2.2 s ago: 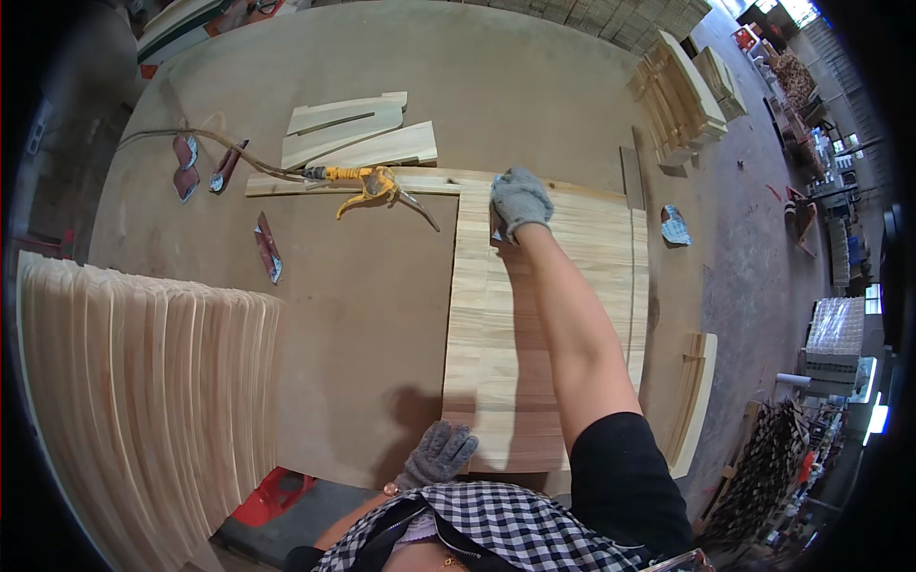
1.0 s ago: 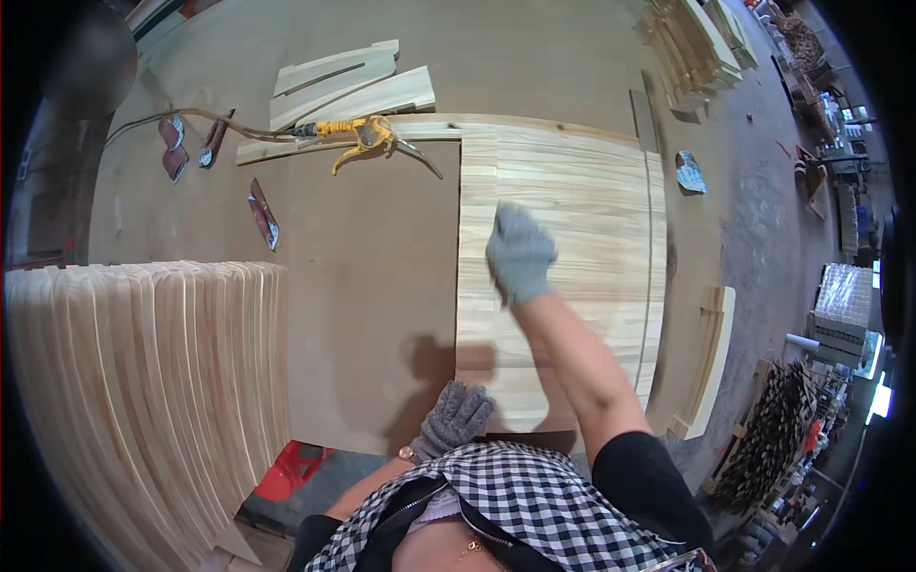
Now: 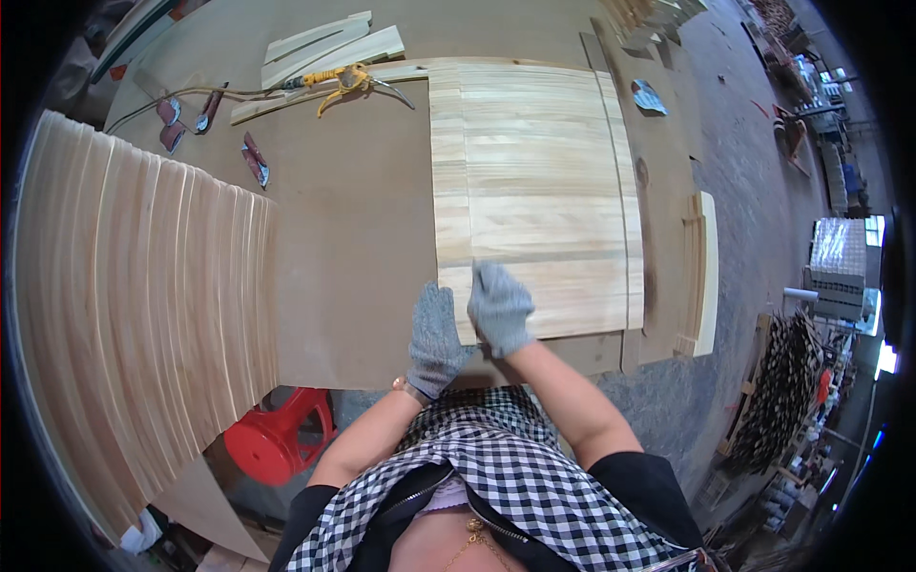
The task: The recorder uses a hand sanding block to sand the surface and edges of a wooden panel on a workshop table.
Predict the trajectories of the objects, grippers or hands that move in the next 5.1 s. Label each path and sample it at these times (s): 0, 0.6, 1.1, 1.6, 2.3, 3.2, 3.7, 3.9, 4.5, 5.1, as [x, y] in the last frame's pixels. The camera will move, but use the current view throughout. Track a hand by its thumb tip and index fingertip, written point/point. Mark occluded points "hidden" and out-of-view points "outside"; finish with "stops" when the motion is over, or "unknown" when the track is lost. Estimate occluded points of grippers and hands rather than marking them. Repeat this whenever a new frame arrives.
folded blue and maroon sandpaper: [475, 290] [473, 236] [471, 261] [488, 377] [471, 312] [470, 314] [471, 322] [479, 242] [470, 194] [462, 131]
left hand: [477, 334]/[446, 295] [483, 332]/[451, 285] [478, 332]/[446, 284] [478, 333]/[444, 281] [466, 326]/[452, 282] [467, 328]/[453, 282] [470, 328]/[454, 280] [481, 332]/[466, 281] [475, 338]/[467, 291] [462, 350]/[463, 303]
right hand: [480, 276]/[481, 277] [483, 228]/[484, 229] [480, 261]/[479, 257] [487, 372]/[492, 365] [474, 311]/[481, 310] [471, 311]/[475, 301] [475, 319]/[481, 318] [485, 249]/[488, 248] [481, 182]/[483, 173] [473, 107]/[475, 102]

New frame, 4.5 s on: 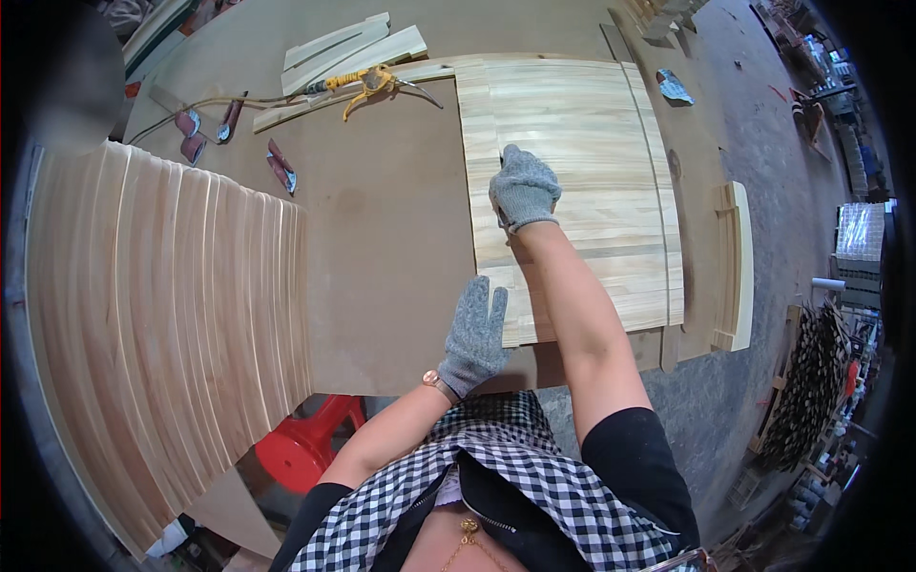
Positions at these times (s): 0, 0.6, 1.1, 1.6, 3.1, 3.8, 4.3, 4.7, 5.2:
folded blue and maroon sandpaper: [499, 193] [486, 129] [503, 230] [500, 150] [619, 152] [554, 103] [591, 102] [506, 173] [525, 234]
left hand: [512, 339]/[502, 292] [499, 352]/[499, 304] [503, 353]/[499, 307] [508, 347]/[505, 312] [508, 352]/[506, 314] [508, 355]/[509, 322] [508, 353]/[507, 323] [510, 353]/[505, 310] [506, 344]/[505, 295]
right hand: [510, 179]/[511, 170] [495, 105]/[496, 99] [508, 198]/[509, 202] [499, 122]/[503, 124] [624, 114]/[627, 119] [560, 67]/[564, 73] [591, 72]/[596, 74] [508, 151]/[514, 154] [543, 201]/[543, 200]

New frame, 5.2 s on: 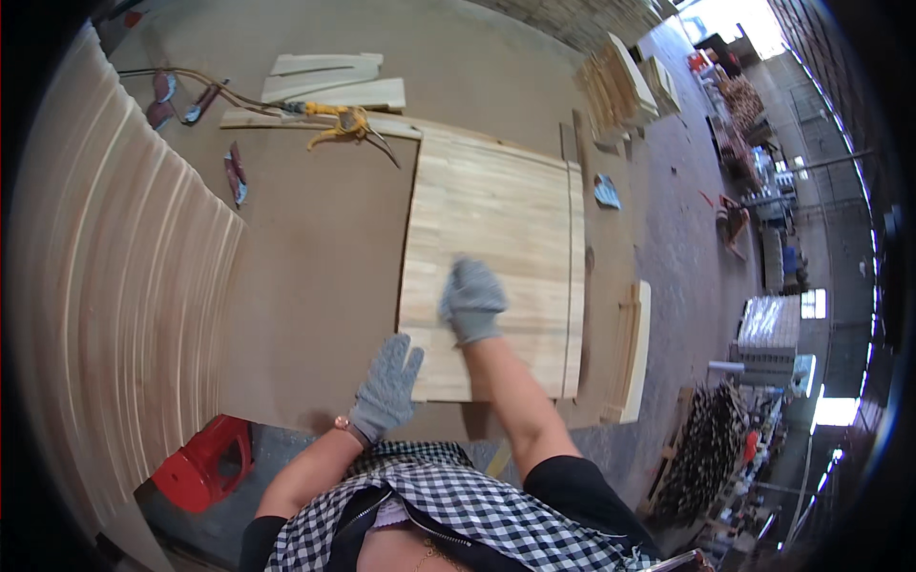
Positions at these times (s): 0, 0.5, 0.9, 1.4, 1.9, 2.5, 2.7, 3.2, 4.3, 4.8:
folded blue and maroon sandpaper: [447, 300] [475, 373] [549, 371] [516, 346] [502, 275] [538, 207] [523, 196] [530, 302] [487, 392] [437, 401]
yellow air blow gun: [346, 120] [346, 120] [346, 120] [346, 120] [346, 120] [346, 120] [346, 120] [346, 120] [355, 131] [425, 342]
left hand: [412, 396]/[419, 352] [423, 390]/[420, 345] [420, 387]/[417, 340] [416, 389]/[411, 342] [406, 395]/[400, 353] [401, 403]/[402, 360] [397, 400]/[395, 365] [397, 394]/[401, 365] [337, 133]/[333, 123] [417, 351]/[412, 338]
right hand: [469, 274]/[470, 273] [493, 353]/[496, 351] [553, 361]/[553, 362] [528, 332]/[532, 327] [516, 259]/[517, 258] [539, 196]/[544, 191] [537, 185]/[541, 180] [542, 283]/[544, 290] [494, 371]/[502, 363] [442, 358]/[428, 340]

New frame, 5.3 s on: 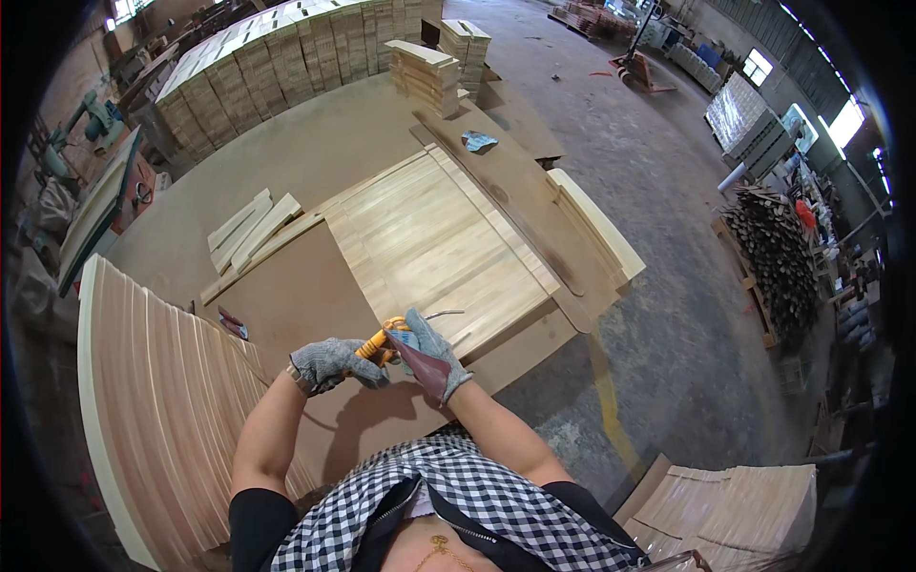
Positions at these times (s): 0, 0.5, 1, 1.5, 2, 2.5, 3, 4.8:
folded blue and maroon sandpaper: [421, 363] [475, 427] [495, 377] [500, 381] [490, 376] stops
yellow air blow gun: [384, 337] [344, 310] [351, 337] [348, 301] [341, 292] [379, 349] [355, 294] [357, 271]
left hand: [380, 382]/[389, 360] [349, 341]/[339, 347] [353, 364]/[341, 373] [357, 327]/[345, 331] [342, 322]/[331, 325] [367, 376]/[347, 375] [355, 322]/[344, 327] [316, 292]/[315, 283]
right hand: [392, 339]/[394, 326] [457, 407]/[465, 397] [504, 347]/[487, 354] [498, 348]/[487, 357] [481, 345]/[487, 341] [486, 359]/[490, 341] stops

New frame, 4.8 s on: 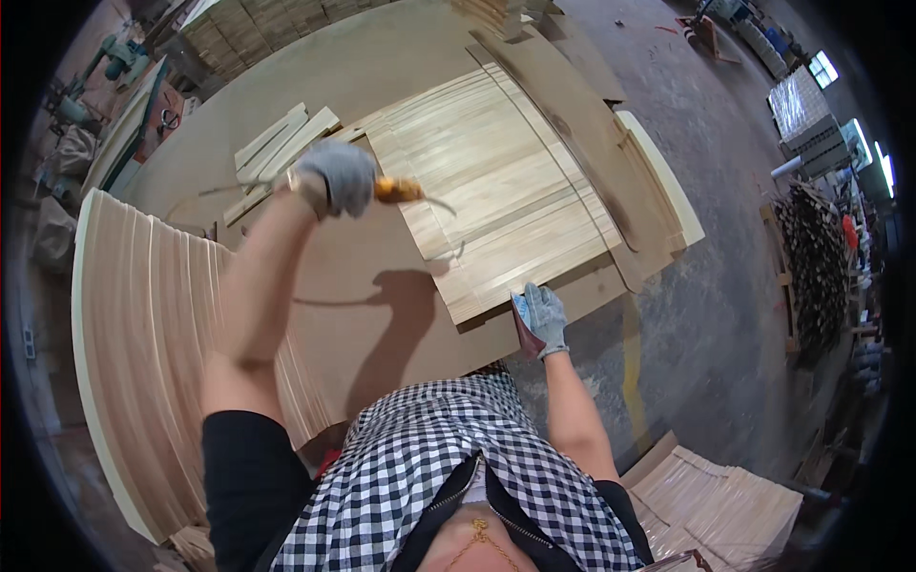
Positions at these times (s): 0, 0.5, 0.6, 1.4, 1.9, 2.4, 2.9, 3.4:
yellow air blow gun: [399, 190] [388, 210] [368, 172] [408, 93] [380, 137] [450, 106] [343, 165] [360, 294]
left hand: [350, 212]/[349, 202] [338, 197]/[341, 184] [322, 163]/[325, 152] [365, 89]/[361, 86] [342, 140]/[336, 136] [407, 106]/[401, 106] [329, 191]/[318, 183] [351, 281]/[353, 268]
right hand: [522, 307]/[528, 283] [522, 284]/[522, 293] [519, 288]/[520, 290] [519, 297]/[521, 308] [519, 307]/[519, 312] [516, 313]/[521, 314] [521, 299]/[523, 309] [526, 304]/[528, 299]

